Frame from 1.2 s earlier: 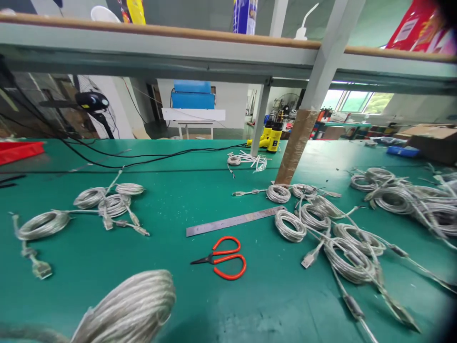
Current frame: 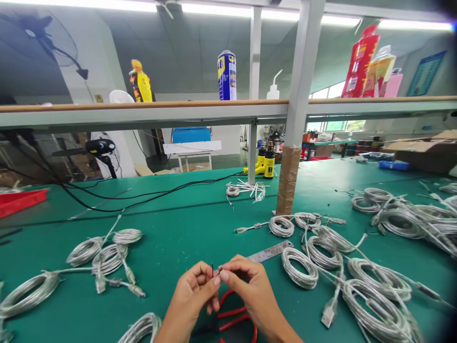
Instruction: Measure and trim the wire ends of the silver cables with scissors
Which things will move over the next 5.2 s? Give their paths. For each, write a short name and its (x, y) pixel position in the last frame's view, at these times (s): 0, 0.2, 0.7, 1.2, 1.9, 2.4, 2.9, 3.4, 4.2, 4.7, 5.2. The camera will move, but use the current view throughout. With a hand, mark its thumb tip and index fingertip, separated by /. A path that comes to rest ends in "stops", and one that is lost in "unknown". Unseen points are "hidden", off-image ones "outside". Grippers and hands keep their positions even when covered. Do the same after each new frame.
red-handled scissors: (230, 319) (230, 319) (230, 319) (230, 319) (230, 319) (230, 319) (230, 319) (230, 319) (244, 292) (234, 300) (234, 303)
coiled silver cable: (141, 332) (139, 333) (137, 334) (133, 336) (138, 334) (135, 333) (137, 330) (140, 328) stops
left hand: (224, 275)/(215, 282) (224, 278)/(217, 280) (222, 274)/(231, 279) (219, 281)/(221, 294) (219, 281)/(223, 293) (211, 277)/(217, 278) (213, 278)/(217, 278) (214, 274)/(218, 279) (215, 275)/(219, 285) (217, 278)/(222, 288) (217, 281)/(221, 294)
right hand: (221, 272)/(218, 273) (223, 269)/(221, 276) (224, 266)/(223, 276) (223, 269)/(222, 274) (223, 268)/(219, 274) (196, 297)/(198, 299) (193, 307)/(203, 310) (193, 315)/(210, 319) (235, 286)/(238, 292) (214, 311)/(231, 304) (214, 308)/(242, 309)

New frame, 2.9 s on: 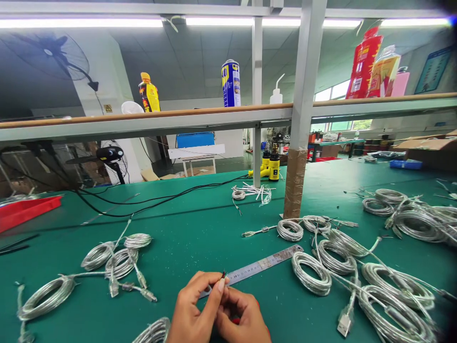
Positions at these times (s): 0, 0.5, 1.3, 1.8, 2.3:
red-handled scissors: (236, 320) (236, 320) (256, 297) (246, 305) (247, 308)
left hand: (225, 282)/(228, 282) (226, 278)/(230, 283) (228, 279)/(231, 289) (229, 282)/(235, 292) (229, 285)/(233, 298)
right hand: (206, 311)/(216, 315) (207, 319)/(223, 324) (246, 291)/(250, 297) (227, 316)/(243, 309) (227, 313)/(255, 314)

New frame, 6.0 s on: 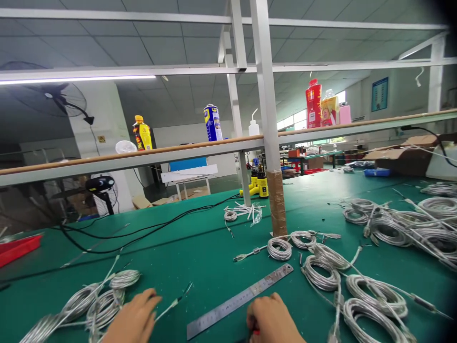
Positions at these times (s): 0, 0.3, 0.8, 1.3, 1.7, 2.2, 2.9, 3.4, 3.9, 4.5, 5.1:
red-handled scissors: (254, 334) (257, 331) (263, 324) stops
coiled silver cable: hidden (116, 337) (112, 342) outside outside outside outside outside outside stops
right hand: (263, 334)/(250, 333) (246, 313)/(242, 314) (227, 324)/(223, 334) (209, 299)/(207, 312) (216, 293)/(216, 316) (213, 303)/(212, 312) (218, 302)/(218, 313) (218, 300)/(218, 308) (214, 298)/(216, 302) (201, 319)/(201, 323) (198, 333)/(208, 337)

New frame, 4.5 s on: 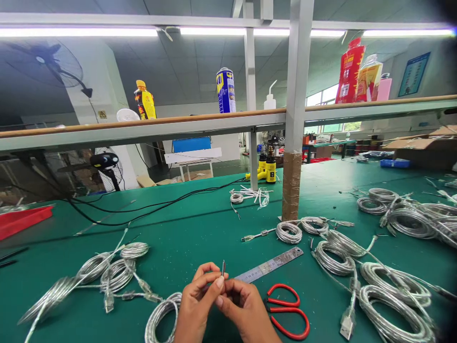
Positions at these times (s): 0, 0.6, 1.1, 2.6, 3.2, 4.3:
left hand: (223, 277)/(226, 278) (224, 278)/(227, 277) (226, 275)/(230, 275) (234, 278)/(233, 288) (234, 278)/(233, 289) (230, 276)/(230, 288)
right hand: (216, 295)/(214, 297) (213, 309)/(222, 312) (211, 313)/(223, 312) (244, 259)/(243, 268) (252, 255)/(249, 265) (240, 265)/(238, 275)

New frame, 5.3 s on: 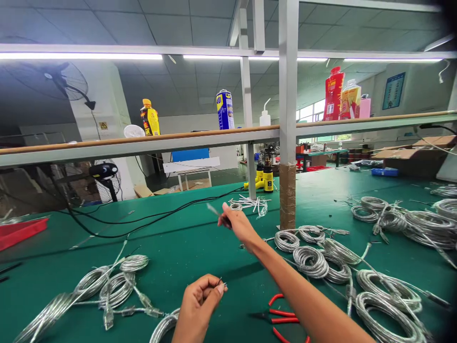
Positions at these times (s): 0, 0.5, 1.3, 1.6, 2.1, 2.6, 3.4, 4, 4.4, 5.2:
steel ruler: (223, 217) (299, 258) (305, 274) (306, 272) (304, 273) (301, 274) (301, 275) (283, 287) (278, 292) (276, 296)
coiled silver cable: (169, 329) (171, 332) (178, 333) (179, 333) (177, 334) (175, 336) stops
left hand: (227, 282)/(225, 294) (236, 290)/(232, 306) (248, 302)/(241, 318) (245, 295)/(239, 314) (243, 295)/(238, 313) (247, 309)/(242, 326) (249, 312)/(245, 328) (236, 291)/(237, 303) (239, 293)/(238, 307) (236, 292)/(236, 304)
right hand: (222, 205)/(220, 229) (259, 251)/(268, 272) (261, 265)/(273, 288) (262, 264)/(274, 288) (261, 268)/(274, 291) (260, 270)/(274, 291) (259, 270)/(274, 292) (251, 293)/(244, 291) (243, 297)/(241, 300) (247, 299)/(241, 299)

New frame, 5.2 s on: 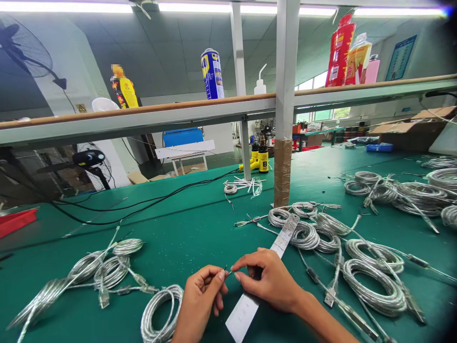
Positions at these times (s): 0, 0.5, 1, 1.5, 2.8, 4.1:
steel ruler: (266, 271) (295, 246) (292, 248) (288, 251) (301, 259) (301, 259)
left hand: (227, 269)/(228, 279) (236, 279)/(235, 291) (241, 286)/(239, 301) (245, 293)/(240, 308) (222, 267)/(222, 275) (222, 271)/(226, 281)
right hand: (238, 274)/(232, 275) (253, 244)/(266, 263) (252, 245)/(266, 264) (250, 248)/(268, 266) (218, 281)/(218, 282) (212, 302)/(222, 307)

